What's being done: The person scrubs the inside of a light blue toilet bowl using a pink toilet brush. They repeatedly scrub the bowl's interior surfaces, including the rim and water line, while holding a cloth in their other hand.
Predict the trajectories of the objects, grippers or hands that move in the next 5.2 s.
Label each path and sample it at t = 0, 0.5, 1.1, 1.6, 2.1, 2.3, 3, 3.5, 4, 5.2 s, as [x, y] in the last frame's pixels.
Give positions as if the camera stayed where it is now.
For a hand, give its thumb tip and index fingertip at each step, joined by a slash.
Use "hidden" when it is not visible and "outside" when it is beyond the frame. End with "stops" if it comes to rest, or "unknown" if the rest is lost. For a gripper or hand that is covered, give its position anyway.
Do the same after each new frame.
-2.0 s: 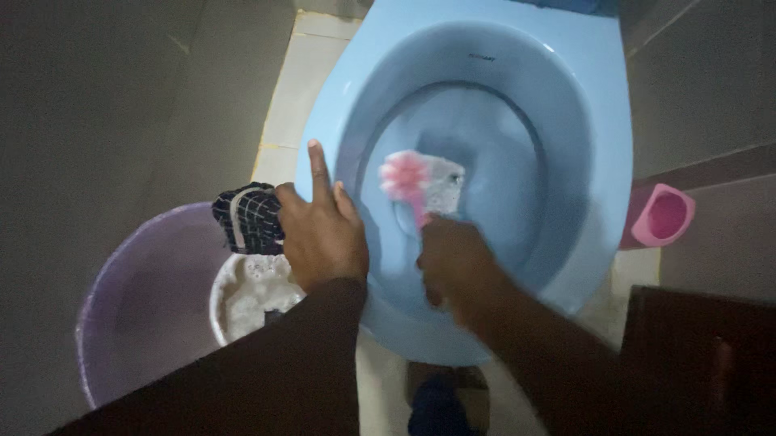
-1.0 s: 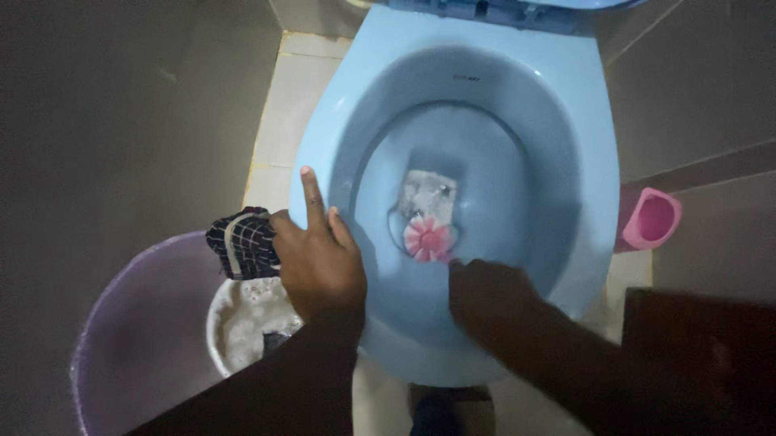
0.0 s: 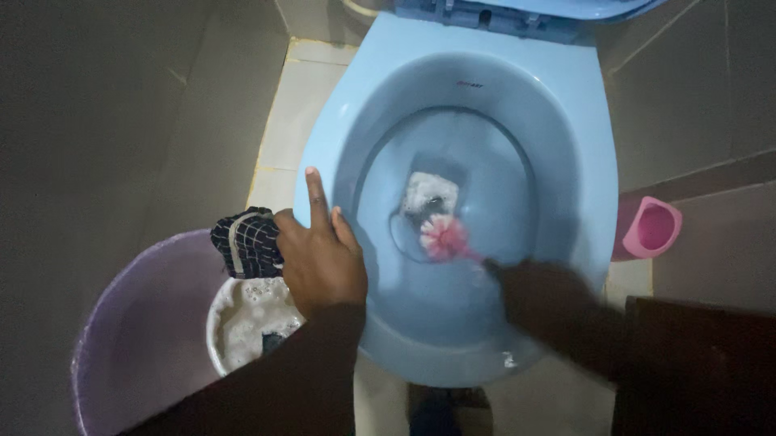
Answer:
pink toilet brush: [480, 259] [474, 271] [491, 295] [510, 293] [518, 286] [571, 209] [505, 322] [508, 296] [501, 288] [506, 270]
left hand: [338, 210]/[309, 170] [338, 203]/[310, 160] [337, 202]/[308, 158] [336, 199]/[308, 156] [337, 199]/[309, 157] [336, 197]/[308, 155] [335, 202]/[308, 161] [337, 203]/[309, 160] [333, 201]/[304, 160] [476, 290]/[490, 220]
right hand: [504, 292]/[490, 263] [500, 312]/[489, 290] [506, 316]/[496, 281] [533, 287]/[520, 256] [543, 312]/[525, 282] [600, 247]/[580, 224] [559, 269]/[561, 259] [511, 263]/[506, 265] [512, 297]/[501, 295] [538, 293]/[521, 289]

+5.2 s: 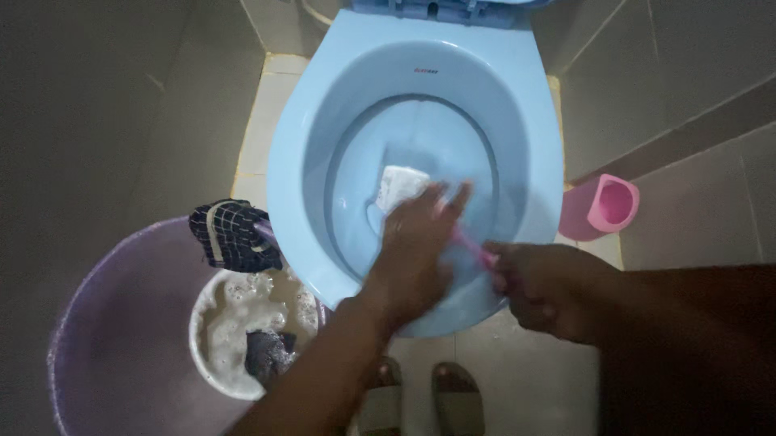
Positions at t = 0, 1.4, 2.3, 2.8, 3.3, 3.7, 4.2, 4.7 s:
pink toilet brush: [473, 247] [442, 215] [436, 196] [429, 164] [430, 165] [467, 195] [434, 158] [417, 179]
left hand: [445, 265]/[451, 197] [307, 190]/[261, 172] [303, 190]/[264, 158] [314, 190]/[268, 159] stops
right hand: [502, 264]/[488, 264] [470, 166]/[469, 179] [464, 150]/[471, 171] [455, 121]/[453, 135] [450, 116]/[449, 131] [476, 137]/[460, 142] [407, 141]/[413, 168] [370, 191]/[375, 197]

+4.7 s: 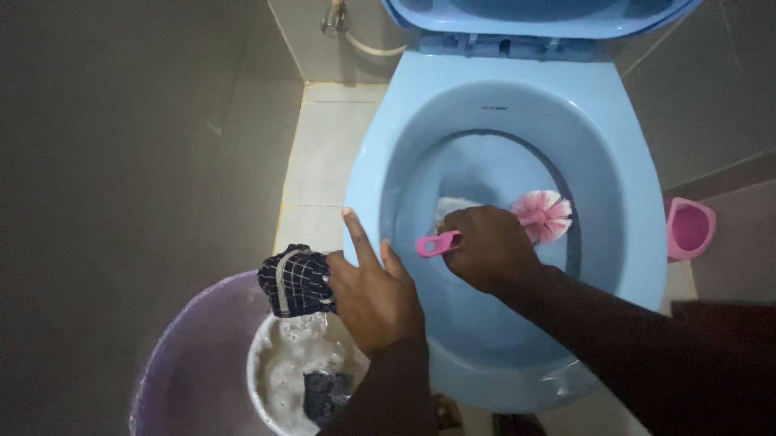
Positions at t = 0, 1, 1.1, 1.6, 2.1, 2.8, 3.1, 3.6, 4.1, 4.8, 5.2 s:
pink toilet brush: [491, 230] [498, 233] [496, 255] [499, 247] [484, 255] [467, 241] [451, 248] [420, 276] [439, 268] [469, 284] [461, 286]
right hand: [442, 244]/[446, 248] [484, 255]/[494, 260] [488, 274]/[497, 278] [504, 273]/[489, 250] [485, 272]/[478, 260] [459, 255]/[457, 257] [448, 242]/[449, 252] [412, 294]/[414, 282] [416, 269]/[419, 267] [443, 282]/[441, 295] [443, 291]/[441, 296]

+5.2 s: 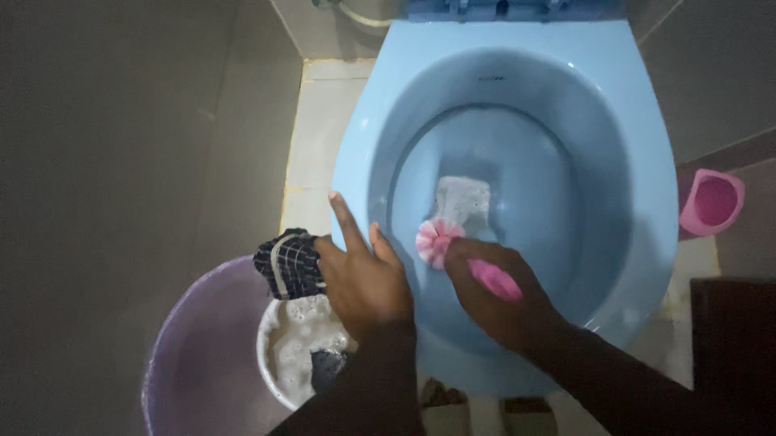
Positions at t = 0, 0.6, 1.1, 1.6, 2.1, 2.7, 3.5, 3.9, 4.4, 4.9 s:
pink toilet brush: [468, 263] [497, 279] [488, 242] [482, 250] [472, 269] [482, 254] [488, 282] [491, 301] [517, 284] [520, 270]
left hand: [377, 227]/[331, 197] [377, 225]/[330, 192] [379, 219]/[333, 187] [376, 217]/[330, 184] [377, 214]/[330, 179] [379, 215]/[333, 181] stops
right hand: [449, 268]/[447, 274] [480, 291]/[479, 285] [482, 252]/[476, 251] [476, 260]/[468, 269] [466, 288]/[462, 288] [467, 267]/[461, 263] [474, 298]/[480, 297] [478, 320]/[485, 305] [486, 335]/[495, 319] [467, 312]/[477, 300]

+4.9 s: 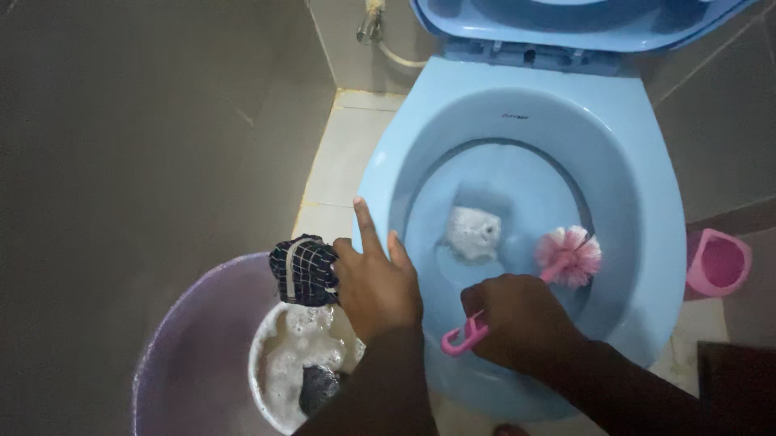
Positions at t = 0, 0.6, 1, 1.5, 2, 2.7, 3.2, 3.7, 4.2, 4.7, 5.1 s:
pink toilet brush: [519, 297] [520, 242] [539, 230] [557, 227] [566, 243] [562, 227] [555, 257] [516, 271] [499, 262] [504, 261] [501, 254]
right hand: [465, 333]/[476, 322] [480, 263]/[485, 267] [528, 177]/[536, 192] [544, 158]/[550, 170] [561, 184]/[573, 196] [534, 210]/[543, 222] [545, 219]/[549, 235] [511, 251]/[506, 262] [496, 239]/[490, 254] [487, 251]/[483, 269] [483, 247]/[475, 265]

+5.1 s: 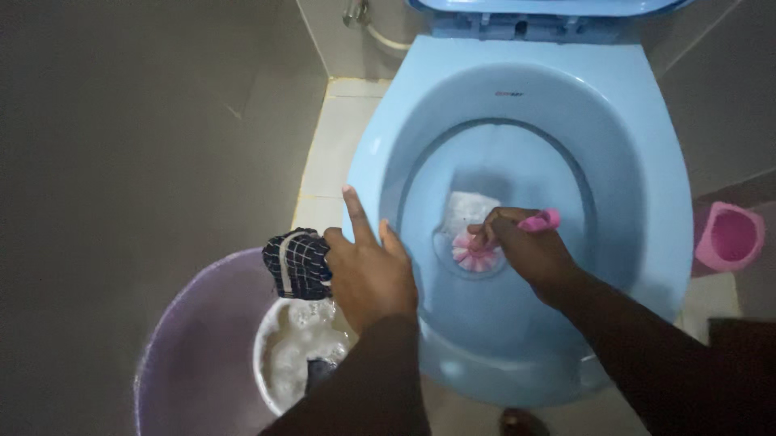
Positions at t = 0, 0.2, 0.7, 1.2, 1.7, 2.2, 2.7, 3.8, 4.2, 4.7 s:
pink toilet brush: [504, 237] [508, 248] [518, 243] [500, 273] [466, 273] [478, 290] [471, 276] [493, 279] [487, 260] [470, 276]
right hand: [485, 231]/[478, 250] [494, 238]/[490, 263] [498, 252]/[492, 250] [492, 259]/[478, 279] [455, 282]/[452, 283] [482, 307]/[456, 290] [465, 292]/[459, 285] [502, 305]/[509, 299] [476, 274]/[480, 280] [461, 283]/[457, 245]

